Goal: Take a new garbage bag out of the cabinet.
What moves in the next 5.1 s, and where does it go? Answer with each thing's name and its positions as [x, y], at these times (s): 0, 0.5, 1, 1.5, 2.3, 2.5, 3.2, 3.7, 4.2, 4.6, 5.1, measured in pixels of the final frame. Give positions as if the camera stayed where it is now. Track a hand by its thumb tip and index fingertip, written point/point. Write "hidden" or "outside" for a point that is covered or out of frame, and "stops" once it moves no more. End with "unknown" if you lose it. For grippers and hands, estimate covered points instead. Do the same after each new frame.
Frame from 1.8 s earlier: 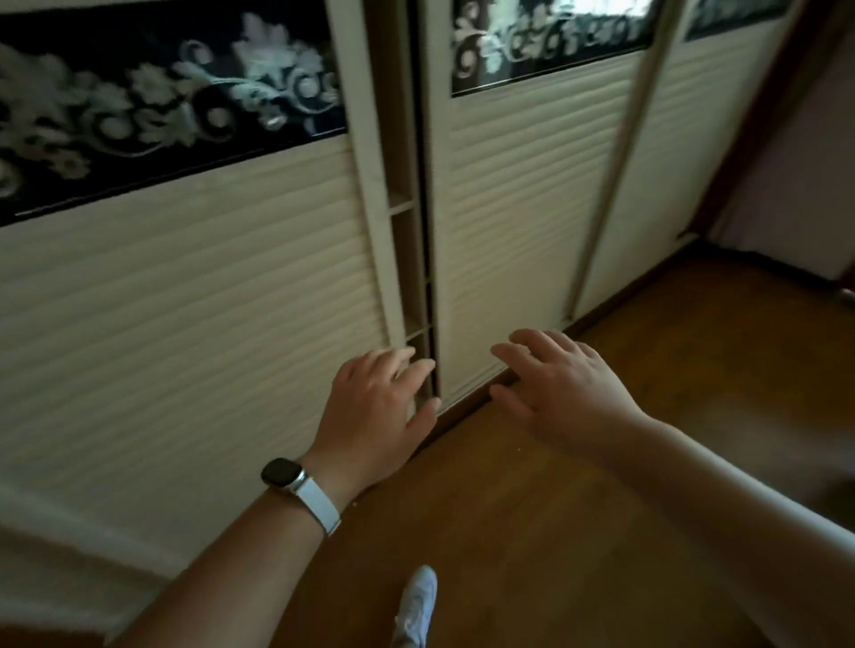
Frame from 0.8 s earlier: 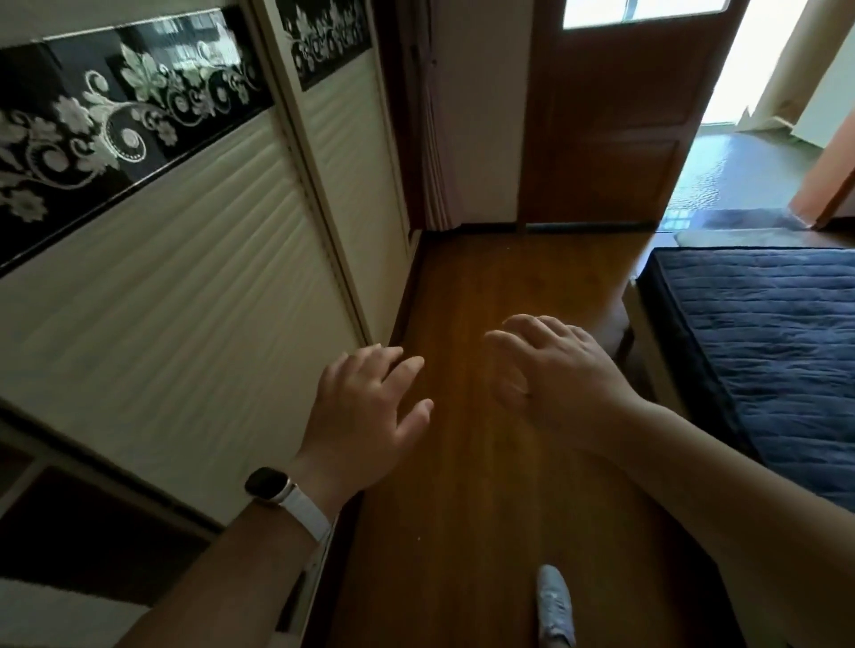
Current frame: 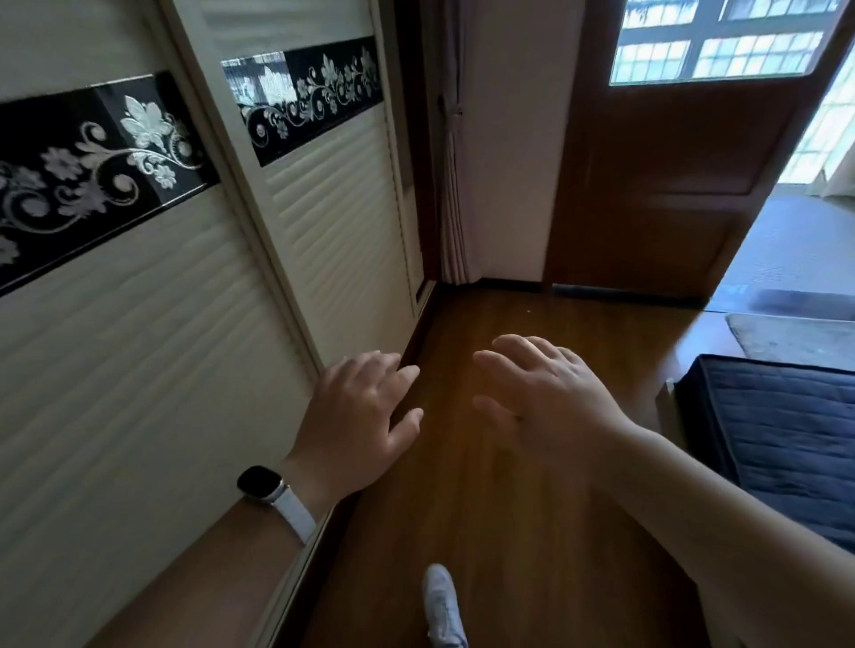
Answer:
white sliding wardrobe door with floral band: [334, 200] [334, 200] [334, 200] [334, 200] [284, 99] [283, 101] [306, 95] [336, 82] [361, 69] [374, 62] [377, 59]
left hand: [416, 410]/[409, 374] [380, 261]/[378, 245] [319, 231]/[310, 214] [267, 159]/[251, 140] [236, 106]/[209, 66] [235, 109]/[208, 69] [259, 101]/[237, 63] [291, 92]/[272, 57] [318, 85]/[302, 52] [330, 84]/[316, 51] [335, 83]/[318, 53]
right hand: [478, 400]/[478, 363] [410, 250]/[415, 235] [338, 207]/[335, 190] [302, 147]/[289, 136] [243, 102]/[231, 65] [240, 105]/[229, 63] [262, 96]/[253, 60] [292, 85]/[285, 54] [319, 77]/[313, 50] [332, 73]/[327, 47] [338, 74]/[329, 55]

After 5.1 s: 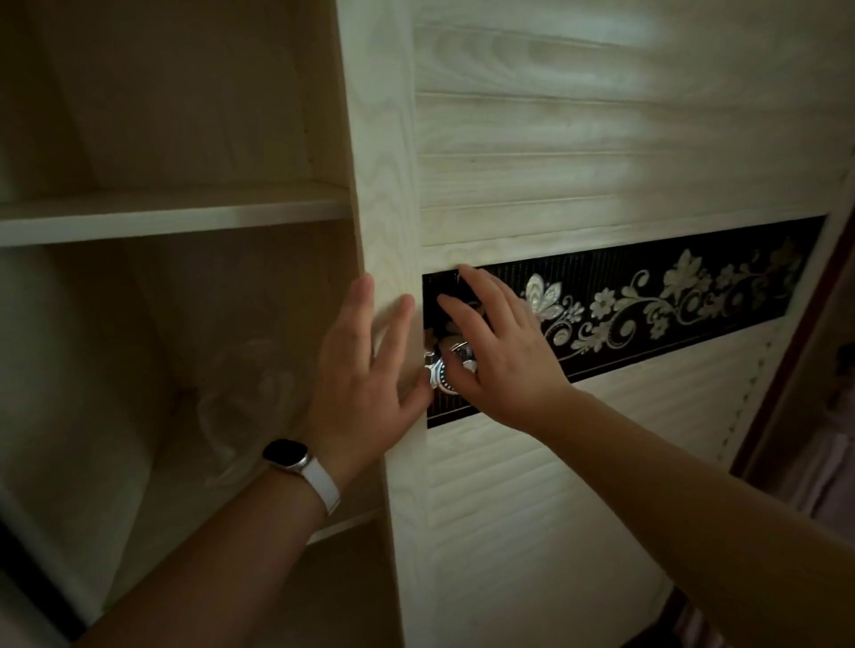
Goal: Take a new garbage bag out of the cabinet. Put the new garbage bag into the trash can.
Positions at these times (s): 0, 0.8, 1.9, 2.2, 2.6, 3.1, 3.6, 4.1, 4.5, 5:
white sliding wardrobe door with floral band: [594, 334] [328, 449] stops
clear plastic garbage bag: [251, 408] [251, 408] [221, 423] [214, 427] [244, 424] [247, 423] [235, 454] outside hidden hidden
left hand: [423, 364]/[399, 296] [239, 499]/[222, 474] [220, 491]/[206, 474] [211, 480]/[154, 466] [219, 473]/[188, 449] [208, 452]/[214, 444] [178, 501]/[193, 502] outside unknown
right hand: [446, 344]/[447, 296] [264, 493]/[270, 461] [261, 498]/[274, 509] [273, 485]/[277, 491] [294, 497]/[295, 505] [293, 521]/[296, 527] [290, 557]/[295, 555] outside unknown

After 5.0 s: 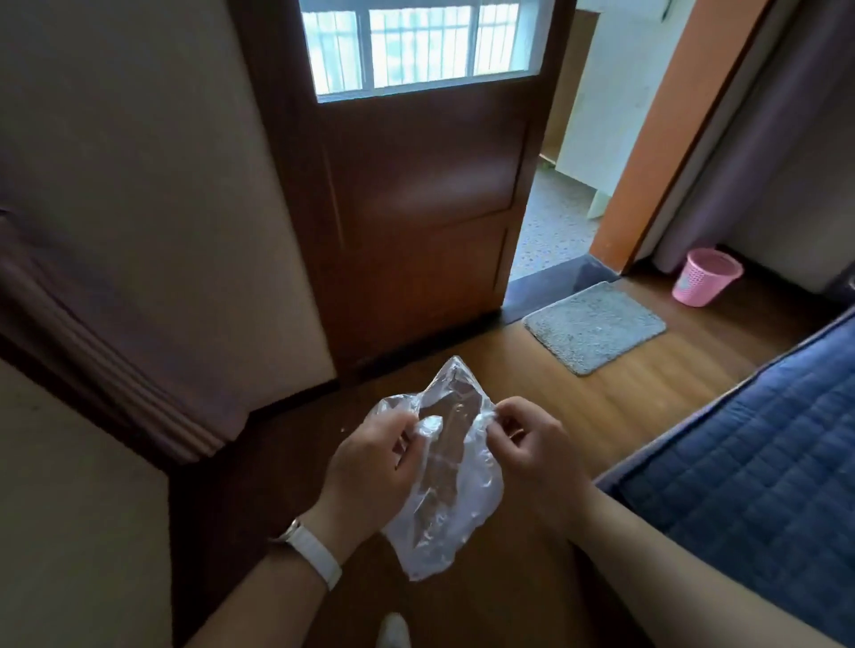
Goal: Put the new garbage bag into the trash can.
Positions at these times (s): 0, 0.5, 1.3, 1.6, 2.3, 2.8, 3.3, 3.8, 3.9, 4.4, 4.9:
clear plastic garbage bag: [445, 468] [510, 342] [665, 232] [686, 225] [754, 167] [832, 174] outside outside outside [817, 150] [800, 168]
left hand: [422, 434]/[417, 437] [512, 315]/[508, 314] [654, 218]/[655, 216] [680, 207]/[681, 205] [750, 159]/[750, 156] [831, 162]/[835, 159] [850, 160]/[851, 159] [838, 147]/[837, 146] [830, 146]/[830, 144] [795, 153]/[796, 152] [789, 163]/[790, 162]
right hand: [490, 424]/[490, 431] [560, 317]/[562, 323] [702, 224]/[697, 232] [722, 219]/[720, 222] [792, 171]/[792, 169] outside outside outside outside [842, 147]/[841, 147] [810, 171]/[810, 171]

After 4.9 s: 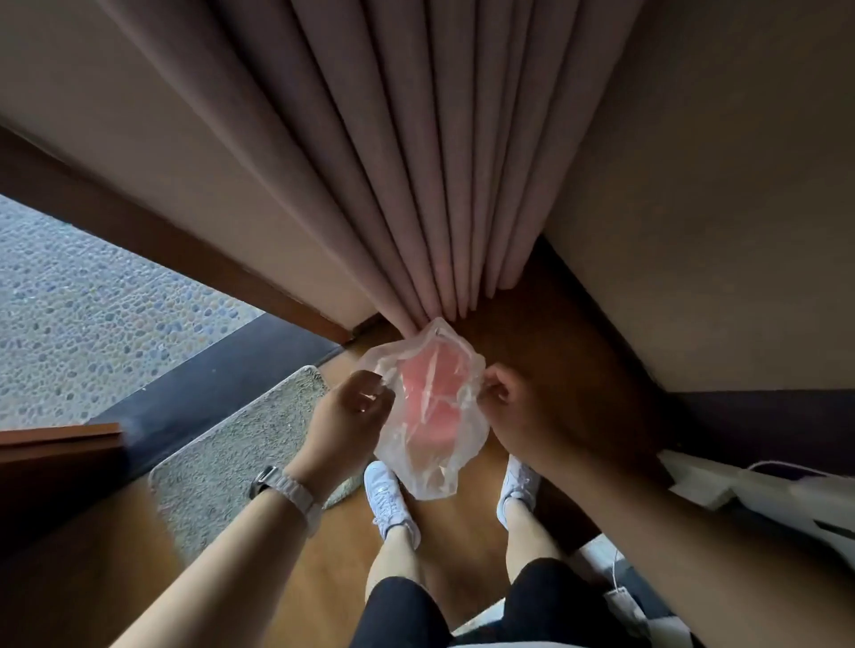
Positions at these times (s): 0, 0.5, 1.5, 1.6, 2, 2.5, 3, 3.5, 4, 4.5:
clear plastic garbage bag: [430, 404] [433, 384] [445, 409] [442, 404] [445, 399] [440, 399] [449, 402] [441, 404] stops
left hand: [390, 391]/[388, 391] [413, 390]/[411, 396] [405, 413]/[404, 407] [402, 405]/[401, 399] [423, 401]/[422, 402] [415, 401]/[421, 393] [402, 418]/[405, 396] [447, 436]/[433, 428] [402, 421]/[397, 422] [393, 430]/[389, 418]
right hand: [480, 396]/[478, 396] [466, 387]/[464, 389] [481, 389]/[478, 385] [477, 385]/[474, 382] [465, 379]/[463, 379] [461, 388]/[459, 391] [492, 386]/[485, 388] [449, 435]/[449, 431] [472, 425]/[473, 434] [487, 418]/[491, 424]

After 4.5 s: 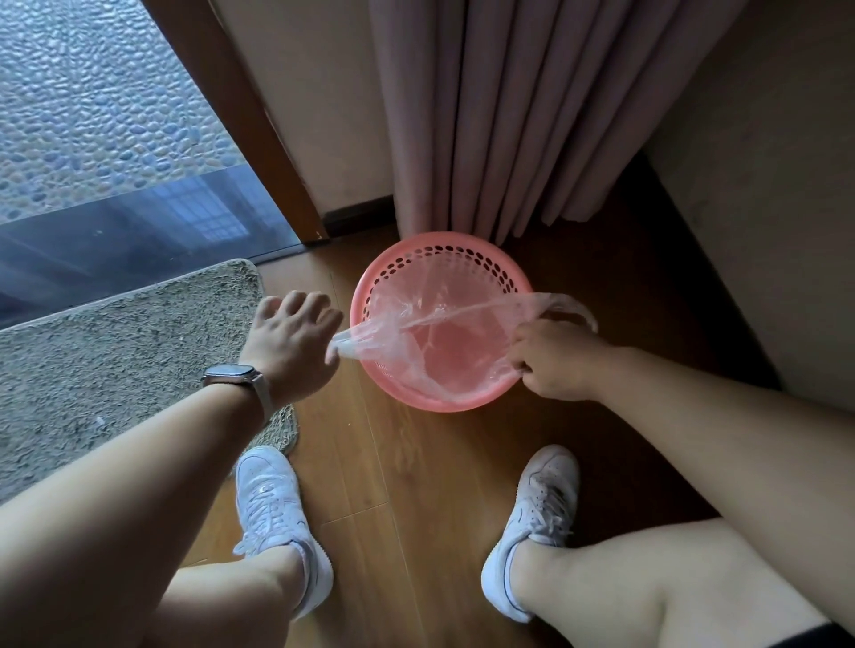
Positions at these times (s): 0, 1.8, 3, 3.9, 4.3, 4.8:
clear plastic garbage bag: [444, 331] [447, 336] [402, 384] [372, 389] [375, 383] [378, 371]
pink perforated trash can: [442, 321] [442, 321] [403, 371] [380, 378] [387, 378] [392, 369]
left hand: [333, 351]/[331, 326] [354, 396]/[378, 392] [317, 342]/[298, 358] [288, 354]/[285, 349] [291, 337]/[290, 337] [288, 317]/[297, 316]
right hand: [524, 372]/[531, 383] [539, 386]/[532, 377] [485, 366]/[474, 324] [413, 374]/[412, 360] [397, 342]/[369, 302] [405, 310]/[394, 271]

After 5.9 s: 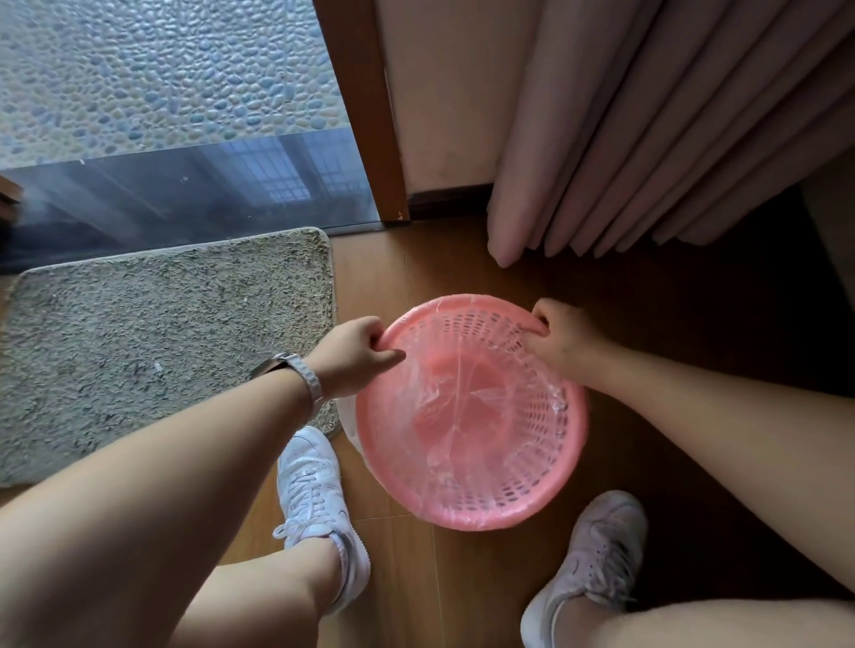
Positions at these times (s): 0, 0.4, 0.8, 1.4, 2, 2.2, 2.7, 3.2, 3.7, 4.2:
clear plastic garbage bag: [461, 412] [465, 407] [468, 417] [471, 413] [483, 402] [482, 354] [486, 315] [477, 330] [472, 318] [462, 300]
pink perforated trash can: [469, 410] [471, 406] [475, 411] [475, 410] [490, 396] [489, 349] [488, 307] [481, 321] [476, 308] [465, 290]
left hand: [404, 352]/[382, 353] [414, 337]/[396, 342] [476, 299]/[457, 299] [448, 322]/[434, 297] [397, 361]/[396, 351] [401, 318]/[405, 307] [406, 301]/[394, 271] [402, 295]/[392, 290] [416, 315]/[387, 313] [405, 324]/[385, 320]
right hand: [522, 332]/[538, 336] [519, 329]/[537, 339] [481, 308]/[496, 301] [504, 326]/[519, 302] [573, 353]/[574, 346] [571, 310]/[569, 302] [574, 300]/[581, 285] [571, 337]/[561, 327] [564, 315]/[567, 312] [544, 323]/[540, 321]

